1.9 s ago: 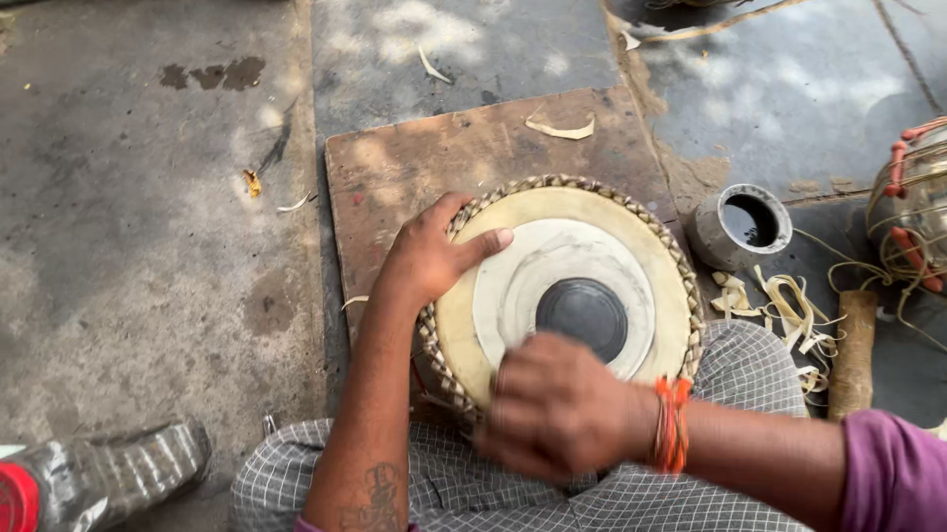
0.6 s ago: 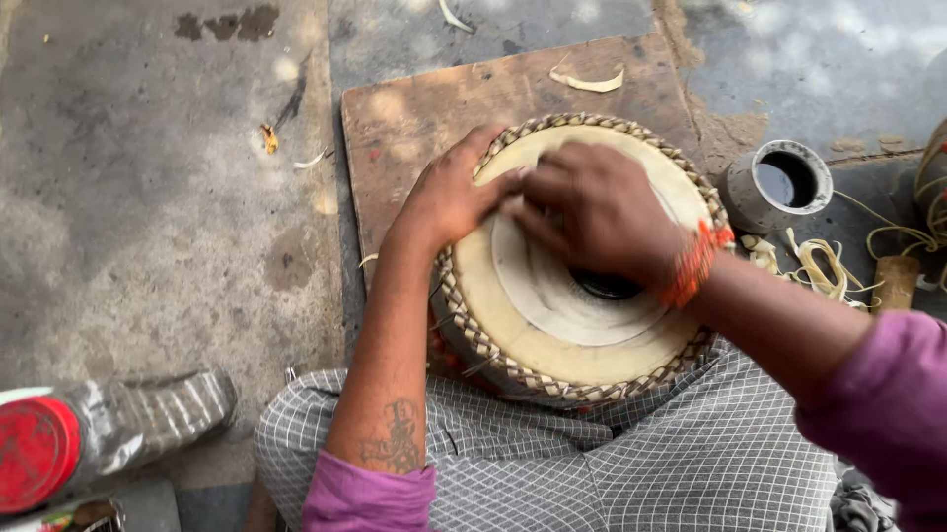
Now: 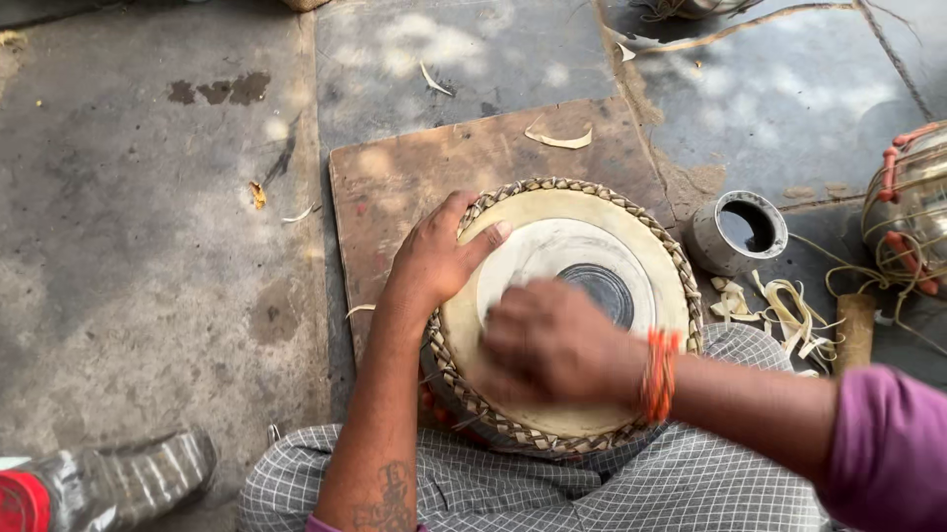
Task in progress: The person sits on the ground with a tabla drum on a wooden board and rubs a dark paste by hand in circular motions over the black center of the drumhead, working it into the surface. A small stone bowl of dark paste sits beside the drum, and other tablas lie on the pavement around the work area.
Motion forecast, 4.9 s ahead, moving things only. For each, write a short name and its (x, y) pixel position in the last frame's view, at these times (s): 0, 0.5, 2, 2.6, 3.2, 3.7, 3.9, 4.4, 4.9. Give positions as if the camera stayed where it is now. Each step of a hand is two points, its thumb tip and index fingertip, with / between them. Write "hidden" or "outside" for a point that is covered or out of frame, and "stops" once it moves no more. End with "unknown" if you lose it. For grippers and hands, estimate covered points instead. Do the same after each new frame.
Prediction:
tabla drum with cream head, black center and braided rim: (564, 313) (564, 305) (563, 320) (557, 312) (552, 321) (546, 313) stops
left hand: (503, 227)/(471, 190) (509, 228)/(466, 185) (508, 240)/(475, 196) (500, 238)/(455, 209) (505, 238)/(468, 199) stops
right hand: (481, 366)/(518, 344) (503, 348)/(531, 337) (506, 328)/(533, 324) (504, 292)/(537, 292) (499, 329)/(531, 323) (495, 354)/(520, 342) (499, 268)/(527, 264) (503, 307)/(535, 300) (506, 348)/(537, 339)

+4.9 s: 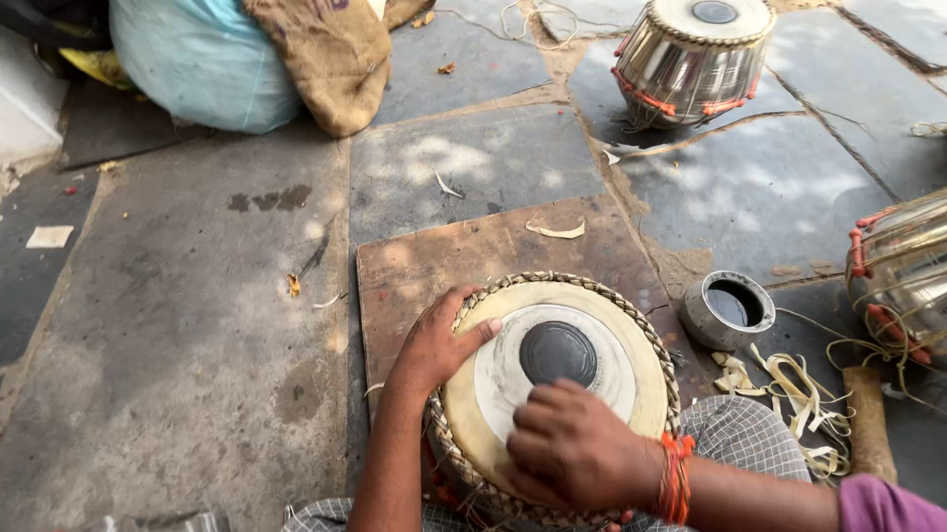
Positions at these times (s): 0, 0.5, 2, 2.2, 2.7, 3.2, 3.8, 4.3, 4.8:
tabla drum with cream head, black center and braided rim: (552, 393) (554, 390) (516, 363) (515, 381) (545, 389) stops
left hand: (498, 324)/(474, 286) (497, 323)/(472, 291) (471, 319)/(435, 298) (471, 319)/(436, 299) (432, 276)/(392, 239) (494, 322)/(477, 283) (498, 320)/(478, 288) (494, 320)/(473, 288) (492, 320)/(466, 287)
right hand: (511, 425)/(539, 417) (520, 415)/(539, 405) (488, 398)/(497, 387) (505, 352)/(522, 348) (510, 358)/(540, 358) (490, 394)/(513, 387) (494, 433)/(513, 422) (490, 393)/(510, 383) (488, 362)/(513, 357)

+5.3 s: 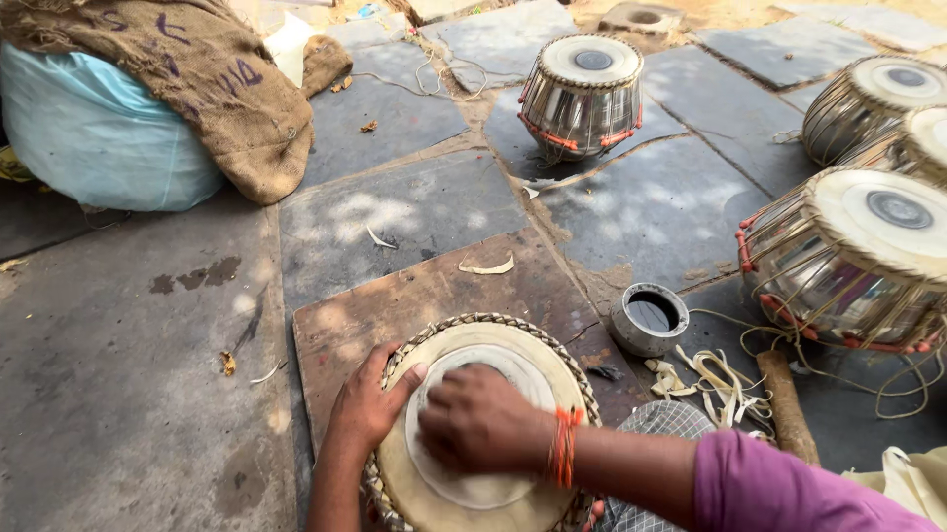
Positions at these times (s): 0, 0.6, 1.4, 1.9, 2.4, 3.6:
left hand: (424, 365)/(398, 342) (416, 370)/(388, 348) (277, 269)/(138, 247) (431, 362)/(409, 323) (421, 360)/(409, 331) (423, 366)/(414, 337)
right hand: (430, 449)/(446, 435) (426, 455)/(449, 445) (427, 446)/(451, 436) (428, 428)/(450, 419) (425, 412)/(442, 400) (425, 398)/(450, 391)

